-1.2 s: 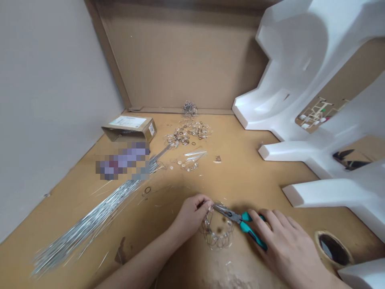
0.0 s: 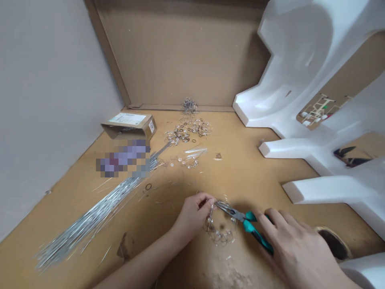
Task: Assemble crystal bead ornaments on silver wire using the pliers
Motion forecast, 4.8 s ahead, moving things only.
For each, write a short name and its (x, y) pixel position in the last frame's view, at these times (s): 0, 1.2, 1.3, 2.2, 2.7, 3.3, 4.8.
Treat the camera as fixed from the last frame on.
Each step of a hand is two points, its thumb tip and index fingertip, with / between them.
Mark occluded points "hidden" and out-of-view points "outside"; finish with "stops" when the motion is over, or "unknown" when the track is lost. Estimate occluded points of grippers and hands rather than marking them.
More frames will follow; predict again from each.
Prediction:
teal-handled needle-nose pliers: (244, 219) (245, 220) (245, 219) (260, 220) (248, 201) (241, 199) (247, 196)
crystal bead wire ring ornament: (220, 222) (221, 215) (221, 215) (218, 217) (224, 226) (218, 218) (222, 216)
left hand: (215, 200)/(217, 207) (213, 199)/(217, 201) (214, 199)/(218, 200) (214, 195)/(215, 200) (214, 195)/(216, 202) (216, 200)/(215, 203) (157, 168)/(161, 174)
right hand: (271, 235)/(256, 217) (275, 235)/(259, 222) (277, 234)/(261, 224) (283, 241)/(262, 216) (255, 212)/(253, 196) (239, 206)/(234, 190) (242, 195)/(234, 191)

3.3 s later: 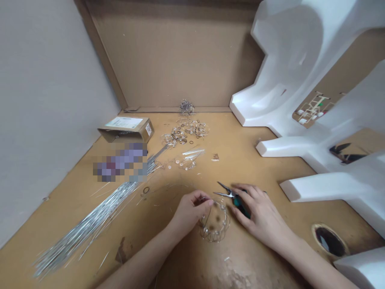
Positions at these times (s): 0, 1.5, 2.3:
left hand: (213, 202)/(212, 205) (154, 171)/(158, 177) unknown
right hand: (236, 206)/(232, 190) (239, 196)/(231, 192) (242, 185)/(233, 184)

